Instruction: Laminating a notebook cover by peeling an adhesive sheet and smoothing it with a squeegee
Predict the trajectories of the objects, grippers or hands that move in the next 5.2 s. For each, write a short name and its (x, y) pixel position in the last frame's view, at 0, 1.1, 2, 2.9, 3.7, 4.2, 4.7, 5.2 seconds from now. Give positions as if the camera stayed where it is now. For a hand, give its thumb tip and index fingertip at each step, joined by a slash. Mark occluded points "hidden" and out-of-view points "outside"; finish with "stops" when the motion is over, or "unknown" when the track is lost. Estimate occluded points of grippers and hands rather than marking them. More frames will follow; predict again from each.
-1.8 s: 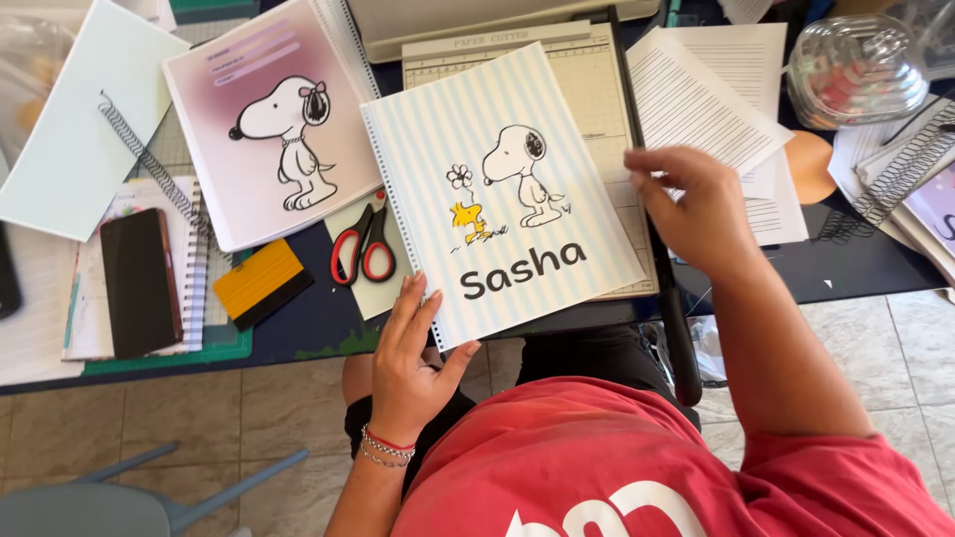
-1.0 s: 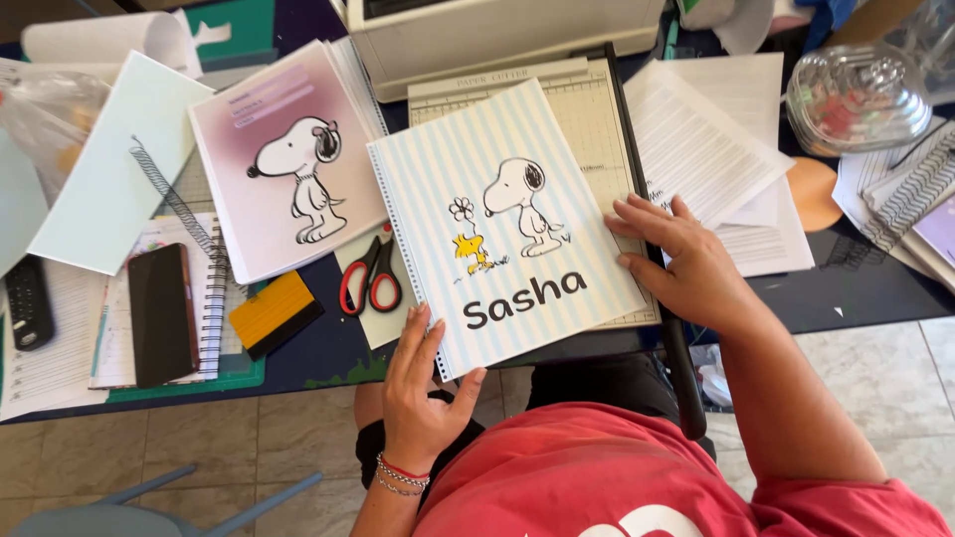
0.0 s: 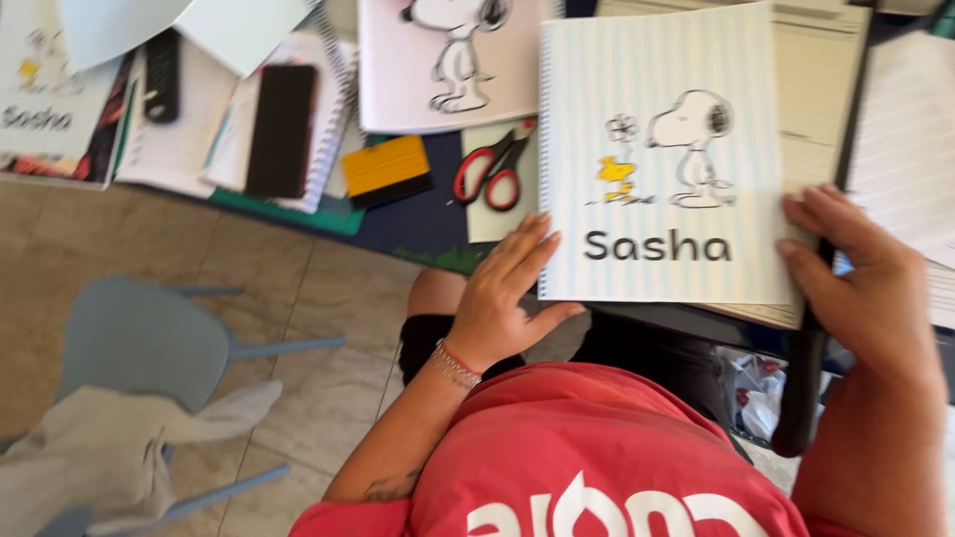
striped Snoopy "Sasha" adhesive sheet: (664, 157) (668, 171) (666, 171) (668, 172) (656, 168) (654, 122) (664, 122) (673, 143)
punched notebook cover with landscape photo: (660, 157) (663, 171) (660, 170) (663, 172) (650, 168) (647, 123) (656, 124) (666, 144)
left hand: (582, 307)/(559, 236) (578, 309)/(563, 247) (580, 306)/(563, 246) (578, 311)/(560, 248) (559, 155)/(522, 109) (553, 150)/(522, 96) (544, 164)/(528, 115) (557, 166)/(545, 115)
right hand: (789, 245)/(802, 197) (785, 256)/(766, 233) (788, 257)/(767, 232) (794, 255)/(770, 237) (776, 247)/(758, 233) (773, 215)/(829, 148) (794, 232)/(807, 197) (794, 269)/(804, 231)

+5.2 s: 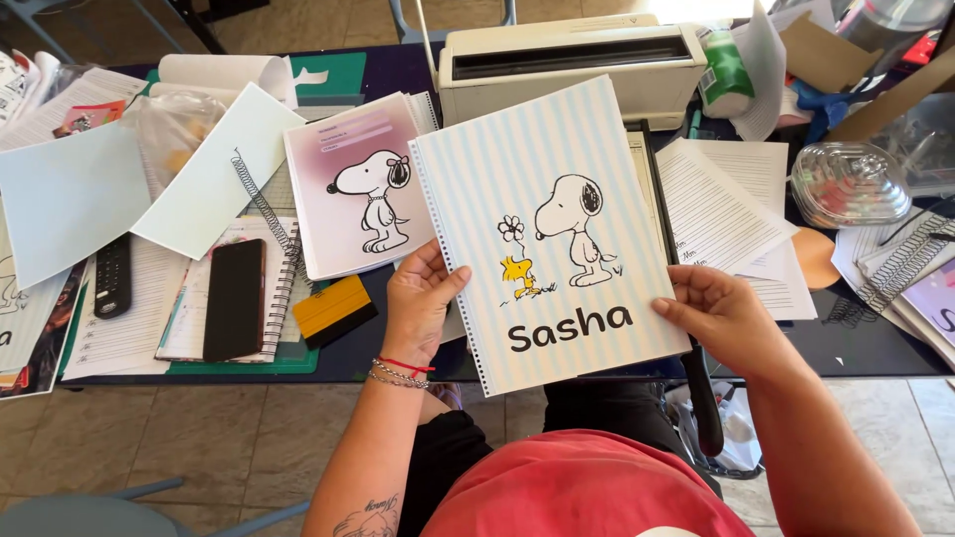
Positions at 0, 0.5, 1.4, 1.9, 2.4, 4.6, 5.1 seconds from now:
striped Snoopy "Sasha" adhesive sheet: (546, 239) (558, 234) (547, 275) (550, 272) (546, 267) hidden hidden
punched notebook cover with landscape photo: (542, 240) (547, 236) (537, 283) (536, 277) (537, 259) (572, 260) (575, 245)
left hand: (469, 273)/(450, 239) (479, 268)/(462, 236) (505, 402)/(522, 380) (438, 233)/(413, 200) (434, 220)/(413, 181) (548, 248)/(526, 198) (529, 215)/(528, 206)
right hand: (659, 305)/(657, 277) (663, 303)/(667, 267) (606, 209)/(578, 187) (607, 206)/(586, 182) (601, 204)/(584, 177) unknown

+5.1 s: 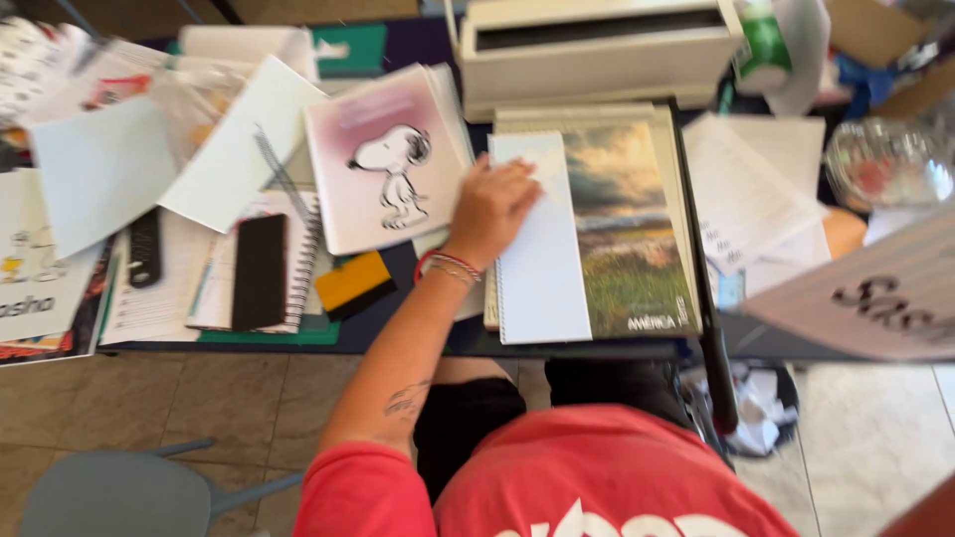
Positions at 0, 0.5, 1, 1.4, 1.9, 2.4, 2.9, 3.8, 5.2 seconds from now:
striped Snoopy "Sasha" adhesive sheet: hidden hidden (539, 321) (488, 478) (436, 449) (433, 473) (462, 459) (464, 466) (469, 473)
punched notebook cover with landscape photo: (588, 233) (538, 323) stops
left hand: (543, 199)/(542, 190) (531, 265)/(508, 205) (457, 274)/(460, 214) (481, 414)/(484, 338) (429, 491)/(415, 499) (444, 503)/(434, 524) (471, 497)/(477, 507) (470, 504)/(477, 518) (471, 511)/(481, 525)

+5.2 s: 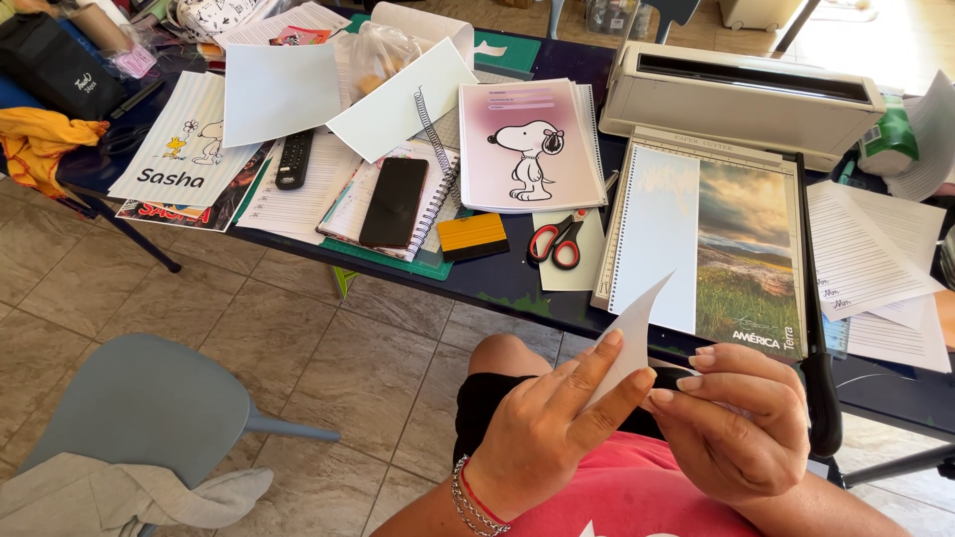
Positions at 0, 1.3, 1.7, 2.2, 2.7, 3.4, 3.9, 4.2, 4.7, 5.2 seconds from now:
striped Snoopy "Sasha" adhesive sheet: (624, 346) (615, 354) (634, 375) (612, 380) (579, 386) (584, 419) (578, 428) (570, 416) (576, 508) (551, 484)
left hand: (607, 389)/(647, 373) (595, 387)/(641, 367) (624, 414)/(635, 368) (613, 387)/(618, 358) (532, 364)/(540, 350) (575, 420)/(581, 364) (586, 391)/(601, 358) (508, 352)/(517, 336) (526, 455)/(594, 456) (551, 424)/(587, 403)
right hand: (655, 390)/(668, 394) (644, 392)/(652, 389) (641, 391)/(639, 386) (626, 392)/(630, 393) (642, 443)/(646, 441) (636, 404)/(620, 397) (619, 422)/(607, 417) (640, 461)/(619, 443) outside/(622, 525) outside/(611, 521)

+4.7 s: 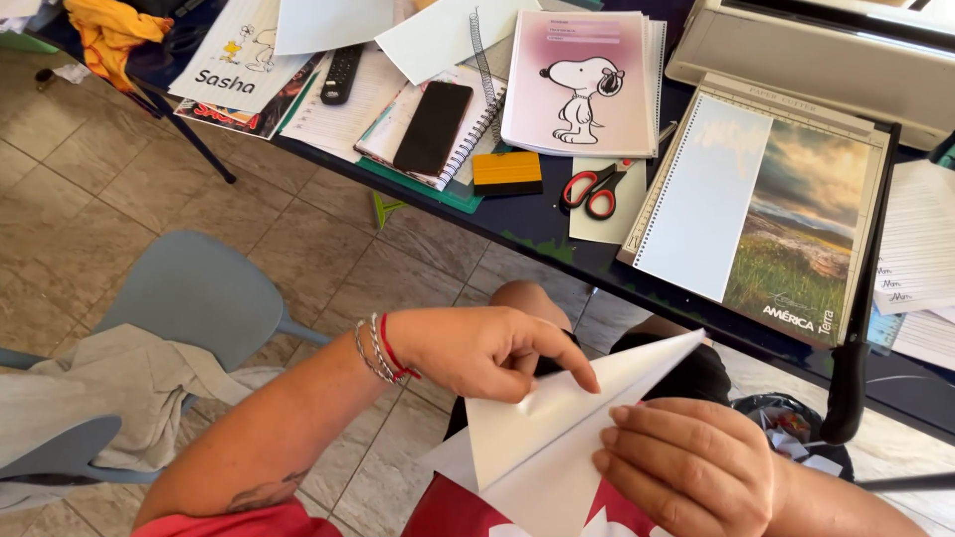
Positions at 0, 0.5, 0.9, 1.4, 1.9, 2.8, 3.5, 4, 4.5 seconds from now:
striped Snoopy "Sasha" adhesive sheet: (560, 436) (541, 412) (562, 390) (548, 415) (544, 434) (630, 169) outside outside outside
left hand: (522, 382)/(589, 395) (553, 360)/(593, 348) (511, 340)/(531, 315) (434, 478)/(533, 400) outside/(548, 431) (506, 144)/(543, 148) outside outside outside
right hand: (635, 481)/(601, 456) (618, 471)/(591, 453) (654, 475)/(625, 437) (659, 382)/(641, 365) (609, 398)/(589, 384) outside outside outside outside

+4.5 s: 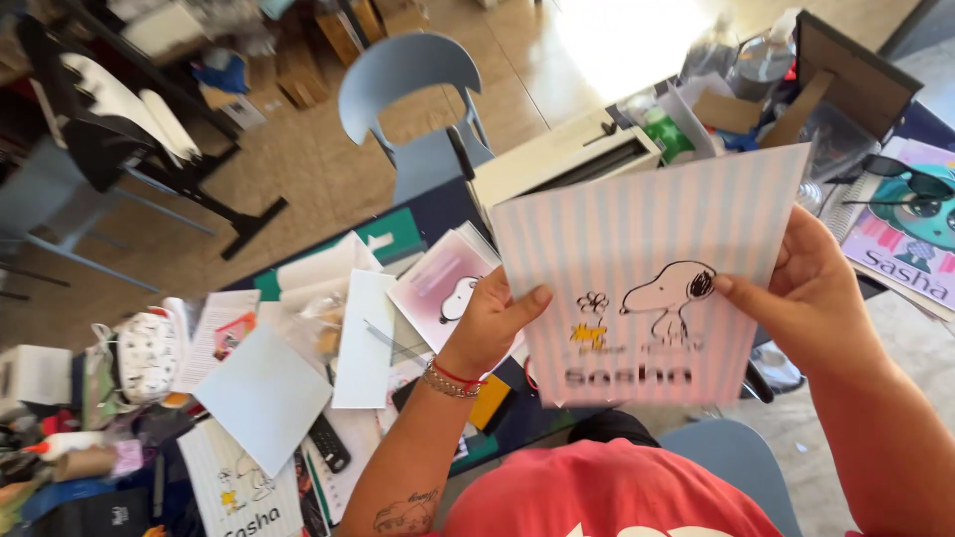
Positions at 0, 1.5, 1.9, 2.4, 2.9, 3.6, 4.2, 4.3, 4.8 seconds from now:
striped Snoopy "Sasha" adhesive sheet: (645, 286) (636, 298) (628, 296) (622, 287) (624, 289) (619, 282) (627, 284) stops
left hand: (548, 295)/(558, 262) (582, 304)/(577, 301) (577, 307)/(564, 305) (575, 299)/(573, 298) (575, 300)/(573, 296) (575, 296)/(575, 293) (572, 307)/(569, 304) stops
right hand: (721, 284)/(741, 213) (666, 265)/(672, 262) (663, 263)/(677, 253) (663, 266)/(681, 253) (663, 268)/(676, 256) (656, 261)/(663, 245) (658, 262)/(653, 242) stops

